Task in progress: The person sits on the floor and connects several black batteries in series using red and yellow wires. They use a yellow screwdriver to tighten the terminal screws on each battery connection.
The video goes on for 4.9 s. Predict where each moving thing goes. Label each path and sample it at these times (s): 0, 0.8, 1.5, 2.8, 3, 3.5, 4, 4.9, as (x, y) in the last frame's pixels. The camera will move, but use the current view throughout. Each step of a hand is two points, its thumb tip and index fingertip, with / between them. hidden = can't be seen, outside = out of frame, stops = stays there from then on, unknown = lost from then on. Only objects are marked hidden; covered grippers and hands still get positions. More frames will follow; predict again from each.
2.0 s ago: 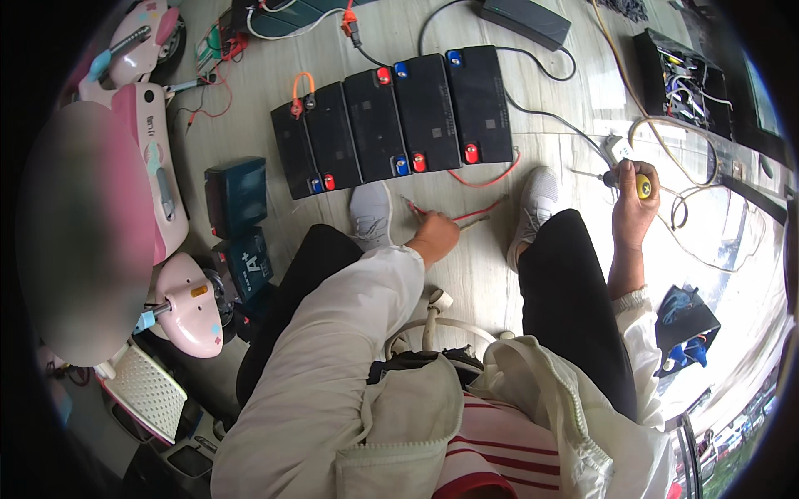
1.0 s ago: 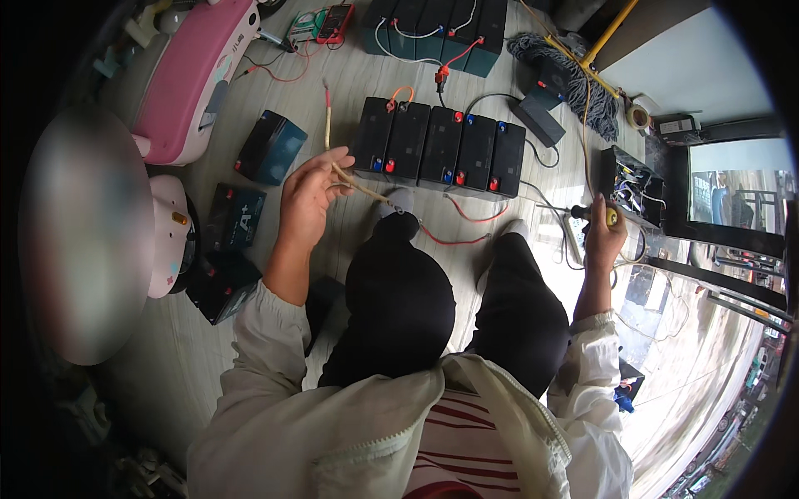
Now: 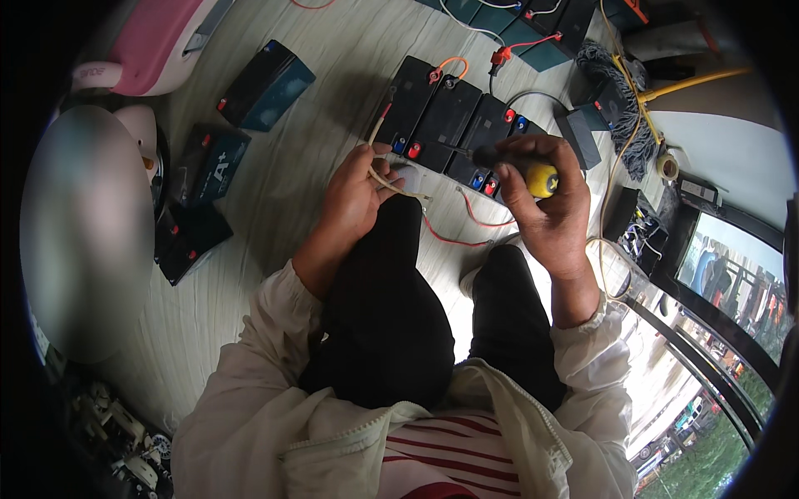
yellow and black screwdriver: (514, 168) (493, 169) (485, 163) (455, 150) (455, 146) (455, 146) (453, 145) (465, 146)
yellow wire with ring terminals: (372, 170) (373, 170) (350, 170) (347, 167) (347, 166) (340, 154) (342, 151) (304, 143)
left hand: (365, 147)/(385, 149) (366, 150)/(385, 150) (339, 151)/(355, 145) (336, 145)/(353, 138) (340, 143)/(355, 137) (365, 149)/(368, 134) (366, 151)/(372, 134) (315, 140)/(321, 130)
right hand: (496, 171)/(516, 148) (474, 176)/(497, 152) (465, 171)/(487, 147) (445, 166)/(462, 127) (441, 156)/(469, 127) (449, 168)/(465, 132) (450, 167)/(463, 129) (460, 156)/(485, 127)

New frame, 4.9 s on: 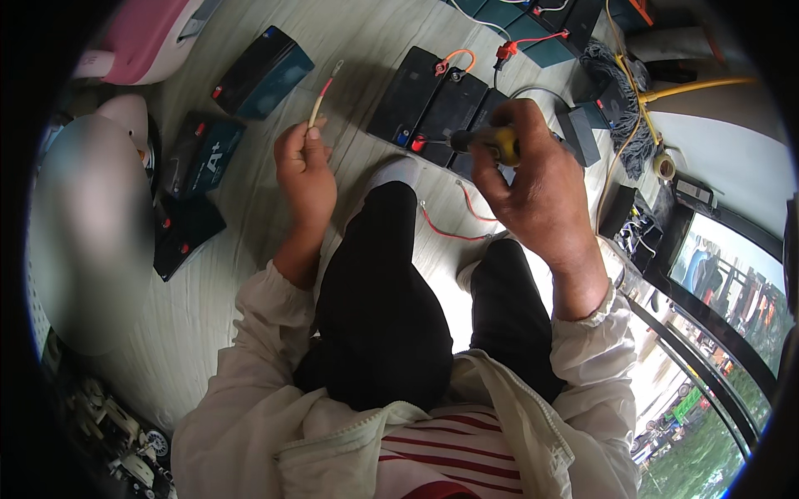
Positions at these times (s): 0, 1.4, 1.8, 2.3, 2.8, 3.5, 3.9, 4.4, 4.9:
yellow and black screwdriver: (483, 142) hidden hidden (460, 148) (455, 136) (468, 131) stops
yellow wire with ring terminals: (308, 132) hidden (182, 140) (345, 182) (363, 199) (376, 203) stops
left hand: (320, 129)/(326, 119) outside (196, 137)/(193, 98) (334, 156)/(346, 146) (370, 173)/(382, 165) (385, 176)/(400, 171) stops
right hand: (477, 153)/(504, 124) (422, 131)/(442, 103) (447, 145)/(481, 117) (460, 151)/(482, 123) (464, 143)/(465, 104) (460, 135)/(475, 99) (456, 138)/(471, 110) (451, 131)/(472, 93) (463, 135)/(476, 98)

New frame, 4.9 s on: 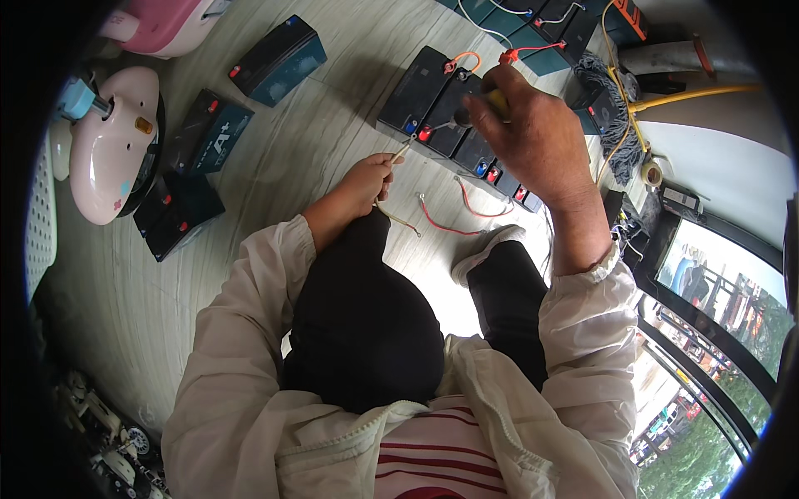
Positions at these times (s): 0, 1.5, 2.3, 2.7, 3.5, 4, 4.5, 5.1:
yellow and black screwdriver: (479, 110) (476, 130) (482, 119) (493, 120) (490, 120) (497, 118) (483, 119) (480, 116)
yellow wire with ring terminals: (378, 192) (378, 183) (383, 181) (386, 181) (391, 183) stops
left hand: (390, 166)/(404, 162) (389, 157)/(403, 154) (396, 155)/(409, 154) (397, 156)/(411, 153) (403, 157)/(417, 155) stops
right hand: (477, 116)/(490, 85) (469, 119)/(490, 92) (470, 115)/(492, 84) (492, 121)/(506, 89) (493, 122)/(502, 91) (504, 116)/(519, 89) (483, 121)/(491, 93) (472, 114)/(488, 85)

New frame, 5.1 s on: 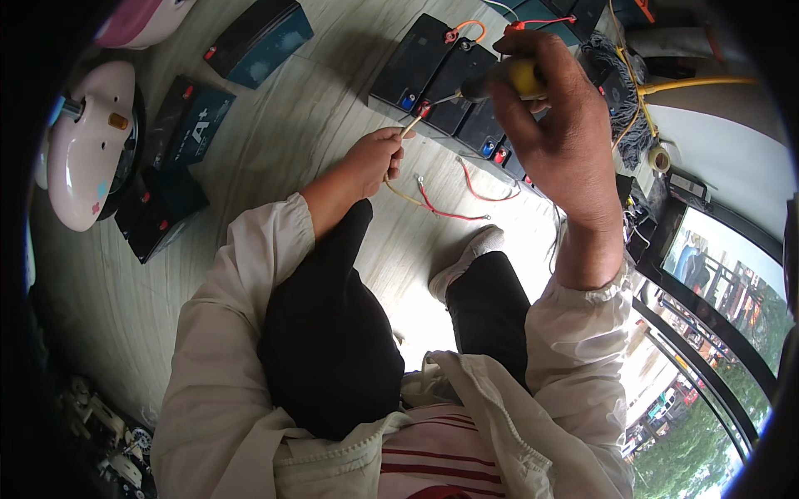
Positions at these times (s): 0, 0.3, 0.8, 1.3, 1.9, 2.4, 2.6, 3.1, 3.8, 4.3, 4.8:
yellow and black screwdriver: (496, 82) (498, 82) (499, 81) (488, 80) (486, 79) (493, 82) (486, 80) (490, 77) (482, 73) (470, 74) (482, 81)
yellow wire with ring terminals: (386, 167) (386, 167) (386, 170) (386, 171) (384, 171) (387, 171) (384, 171) (384, 172) (385, 171) (392, 172) (405, 177)
left hand: (401, 136)/(416, 136) (400, 137)/(415, 137) (399, 138)/(414, 145) (400, 141)/(412, 147) (399, 137)/(413, 145) (400, 137)/(413, 144) (399, 137)/(412, 145) (400, 138)/(412, 145) (399, 138)/(413, 144) (403, 143)/(415, 150) (407, 148)/(419, 156)
right hand: (486, 79)/(506, 45) (479, 85)/(507, 42) (493, 78)/(511, 42) (471, 83)/(495, 34) (481, 73)/(494, 34) (483, 83)/(504, 40) (482, 82)/(498, 39) (485, 73)/(509, 47) (468, 79)/(497, 41) (455, 90)/(486, 39) (469, 99)/(483, 47)

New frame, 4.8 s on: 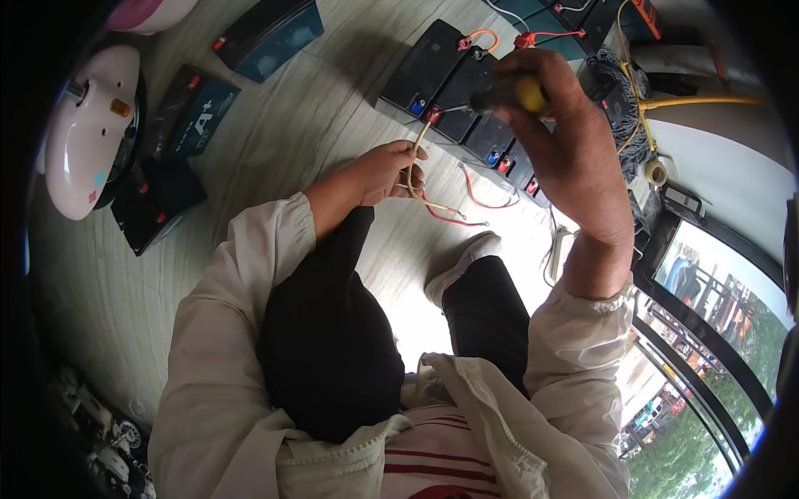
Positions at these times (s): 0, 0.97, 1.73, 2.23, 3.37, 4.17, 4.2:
yellow and black screwdriver: (506, 96) (506, 86) (502, 88) (497, 83) (651, 215) (646, 232) (645, 229)
yellow wire with ring terminals: (409, 181) (420, 182) (418, 183) (417, 181) (403, 168) (420, 165) (420, 165)
left hand: (413, 152)/(424, 160) (422, 156)/(430, 166) (421, 156)/(428, 167) (420, 155)/(426, 164) (416, 203)/(416, 191) (469, 180)/(466, 186) (469, 179)/(466, 185)
right hand: (491, 113)/(509, 63) (487, 91)/(530, 60) (486, 102)/(514, 64) (467, 87)/(519, 58) (660, 223)/(679, 194) (658, 236)/(667, 220) (657, 234)/(665, 217)

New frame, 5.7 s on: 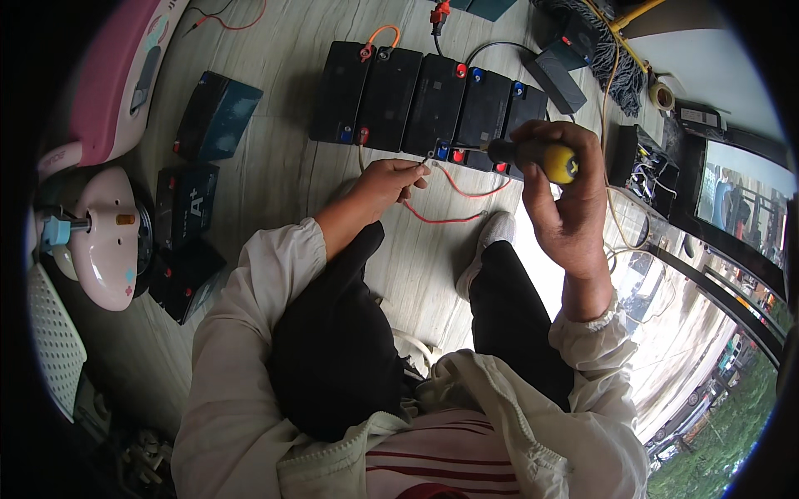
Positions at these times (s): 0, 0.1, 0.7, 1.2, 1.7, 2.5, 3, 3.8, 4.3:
yellow and black screwdriver: (527, 155) (528, 156) (533, 154) (496, 154) (495, 145) (490, 147) (495, 143) (500, 134) (500, 145)
right hand: (527, 167)/(541, 129) (528, 167)/(545, 132) (539, 162)/(551, 127) (471, 176)/(509, 134) (479, 165)/(496, 115) (500, 171)/(495, 119) (504, 162)/(501, 104) (510, 155)/(516, 97) (510, 164)/(502, 119)

